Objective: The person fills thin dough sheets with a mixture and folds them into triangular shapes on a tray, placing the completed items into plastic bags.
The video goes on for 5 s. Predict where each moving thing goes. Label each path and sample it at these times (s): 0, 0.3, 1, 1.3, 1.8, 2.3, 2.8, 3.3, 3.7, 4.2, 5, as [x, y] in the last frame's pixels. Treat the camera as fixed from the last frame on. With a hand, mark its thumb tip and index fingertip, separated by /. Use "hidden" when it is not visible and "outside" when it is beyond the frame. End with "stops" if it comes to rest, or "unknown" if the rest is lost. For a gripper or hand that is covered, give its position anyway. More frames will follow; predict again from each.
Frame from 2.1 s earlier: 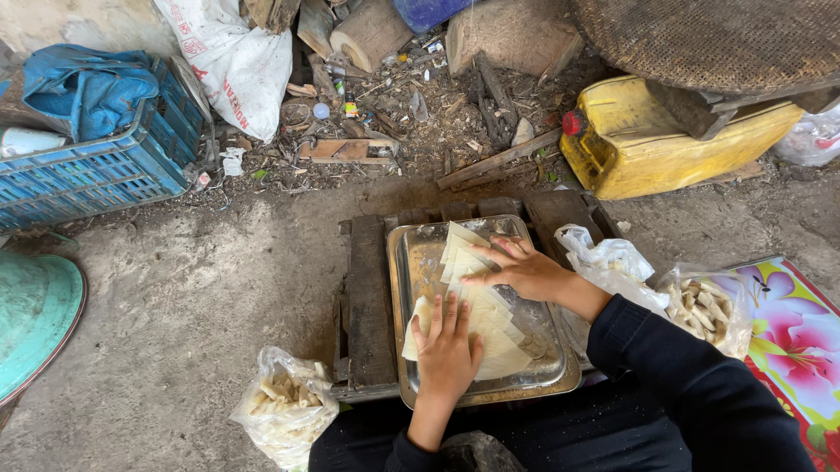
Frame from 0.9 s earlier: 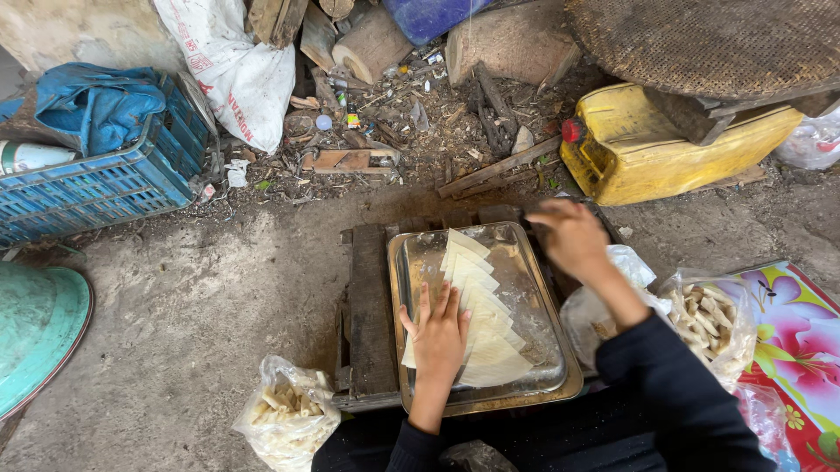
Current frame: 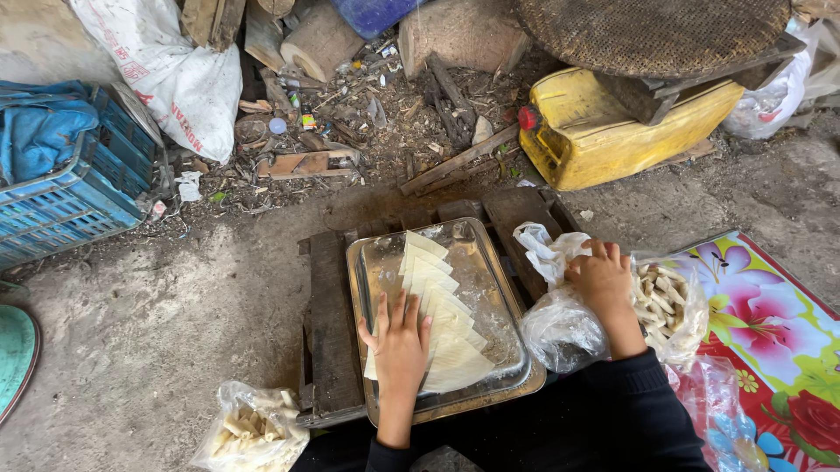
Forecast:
small bunch of triangular dough sheets: [424, 260] [424, 260] [424, 260] [424, 260] [424, 260] [424, 260] [420, 262] [411, 246] [417, 252] [419, 253] [418, 266]
left hand: [427, 317]/[413, 299] [427, 318]/[413, 299] [429, 318]/[414, 294] [426, 319]/[411, 296] [412, 308]/[403, 287] [411, 303]/[401, 281] [413, 303]/[401, 282] [412, 301]/[402, 280] [394, 288]/[390, 266] [395, 275]/[389, 255] [395, 277]/[392, 262]
right hand: [568, 275]/[572, 266] [581, 277]/[584, 268] [570, 274]/[573, 264] [590, 267]/[593, 258] [494, 285]/[470, 282] [456, 265]/[421, 247] [453, 267]/[410, 268] [427, 230]/[394, 217] [440, 240]/[408, 230] [449, 223]/[417, 212] [447, 260]/[406, 255]

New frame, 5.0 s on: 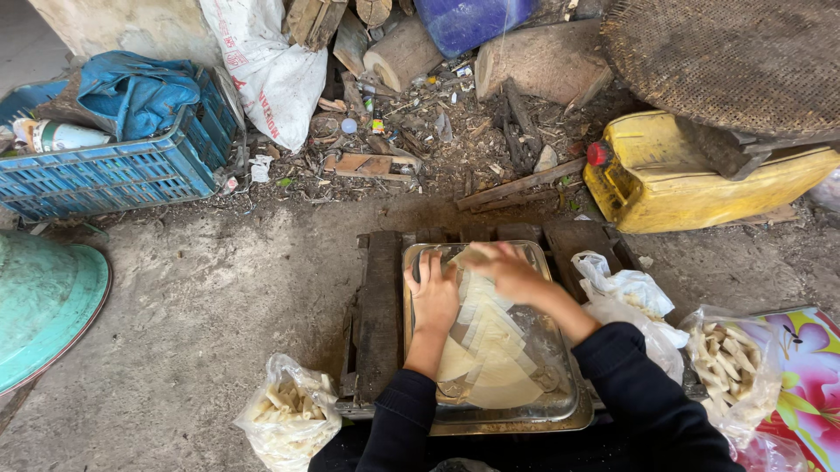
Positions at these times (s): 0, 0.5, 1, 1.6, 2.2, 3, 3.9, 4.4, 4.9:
left hand: [450, 282]/[450, 266] [455, 280]/[464, 260] [455, 285]/[466, 269] [461, 285]/[465, 272] [462, 286]/[467, 267] [456, 284]/[461, 271] [475, 336]/[475, 302] [473, 331]/[470, 296] [475, 332]/[467, 305]
right hand: [503, 273]/[464, 262] [506, 265]/[476, 244] [498, 251]/[481, 239] [512, 279]/[488, 257] [512, 267]/[488, 252] [518, 311]/[474, 293] [524, 319]/[490, 289] [543, 305]/[513, 264] [532, 330]/[490, 305]

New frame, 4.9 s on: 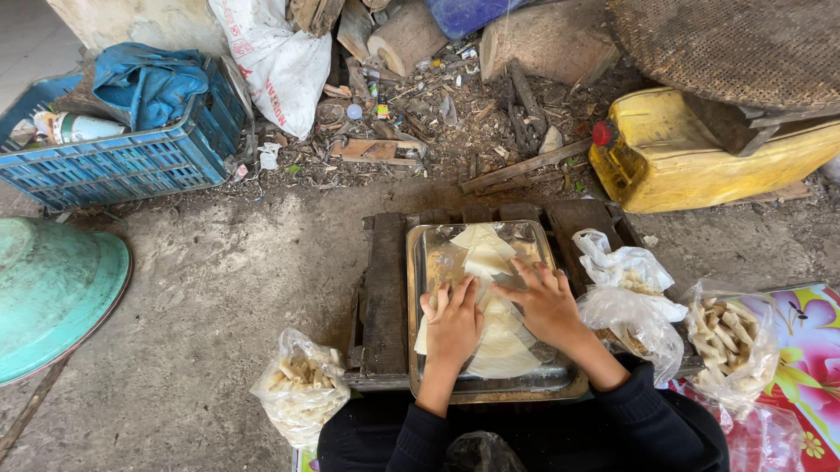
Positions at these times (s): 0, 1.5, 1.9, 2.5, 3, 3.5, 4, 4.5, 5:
small wooden spoon: hidden [626, 335] [639, 339] [540, 354] [524, 354] [648, 352] [629, 349] stops
thin triangular dough sheet: [500, 353] [500, 353] [500, 353] [505, 350] [507, 346] [514, 348] [511, 348] [508, 343] [504, 329]
left hand: [477, 308]/[470, 282] [483, 375]/[481, 370] [482, 366]/[480, 364] [479, 375]/[482, 365] [493, 365]/[496, 358] [505, 381]/[509, 360] [501, 367]/[502, 362] [502, 371]/[502, 363] [500, 361]/[498, 353]
right hand: [533, 306]/[492, 282] [654, 342]/[643, 334] [666, 352]/[652, 347] [577, 366]/[564, 361] [562, 380]/[547, 367] [679, 369]/[670, 360] [578, 382]/[575, 376] [513, 377]/[514, 357] [514, 363]/[511, 347]

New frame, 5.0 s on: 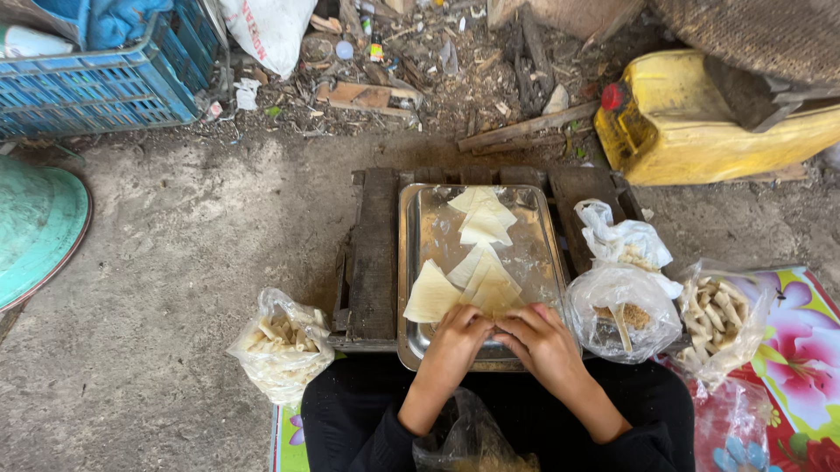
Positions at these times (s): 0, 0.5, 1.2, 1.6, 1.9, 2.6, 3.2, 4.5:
small wooden spoon: [621, 325] [621, 325] [621, 325] [621, 325] [621, 325] [621, 325] [621, 325] [643, 316]
thin triangular dough sheet: [495, 302] [495, 291] [493, 284] [490, 280] [491, 277] [492, 275] [291, 320] hidden
left hand: [489, 334]/[488, 326] [485, 319]/[489, 312] [485, 315]/[489, 304] [488, 306]/[484, 301] [485, 306]/[485, 294] [490, 299]/[489, 277] [295, 322]/[284, 318] [484, 335]/[482, 324]
right hand: [503, 337]/[502, 321] [503, 324]/[503, 313] [502, 313]/[501, 300] [504, 308]/[499, 298] [495, 306]/[495, 295] [519, 297]/[514, 277] [514, 302]/[511, 290] [658, 332]/[662, 328]

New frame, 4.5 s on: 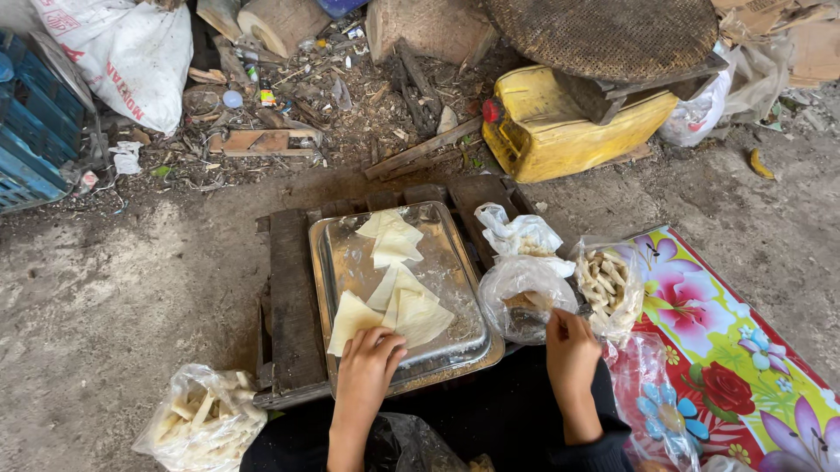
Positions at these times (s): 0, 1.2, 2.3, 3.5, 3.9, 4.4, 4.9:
small wooden spoon: [541, 303] [448, 332] [519, 309] stops
left hand: [405, 353]/[401, 343] [404, 363]/[399, 358] [405, 351]/[401, 348] [413, 350]/[407, 342] [406, 333]/[405, 329] stops
right hand: [555, 314]/[557, 310] [481, 354]/[473, 343] [537, 328]/[545, 317] [422, 341]/[419, 331] [415, 331]/[417, 319] stops

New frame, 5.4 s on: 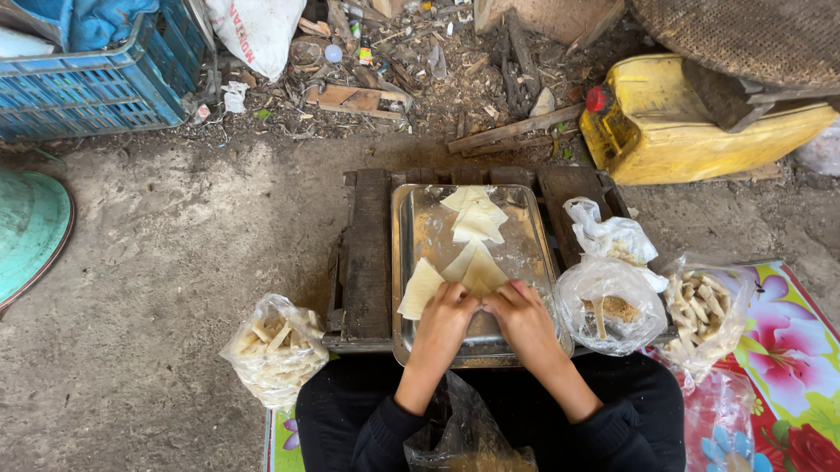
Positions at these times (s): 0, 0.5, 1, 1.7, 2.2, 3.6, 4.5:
thin triangular dough sheet: [482, 283] [480, 280] [479, 279] [475, 277] [474, 279] [306, 322] hidden
left hand: [475, 309]/[475, 304] [476, 308]/[472, 297] [473, 300]/[472, 288] [470, 301]/[470, 283] [466, 298]/[470, 282] [302, 326]/[296, 319] [473, 312]/[475, 296]
right hand: [490, 308]/[485, 300] [489, 300]/[482, 293] [483, 299]/[481, 288] [485, 291]/[481, 284] [483, 288]/[483, 272] [627, 305]/[623, 297] [627, 315]/[619, 306]

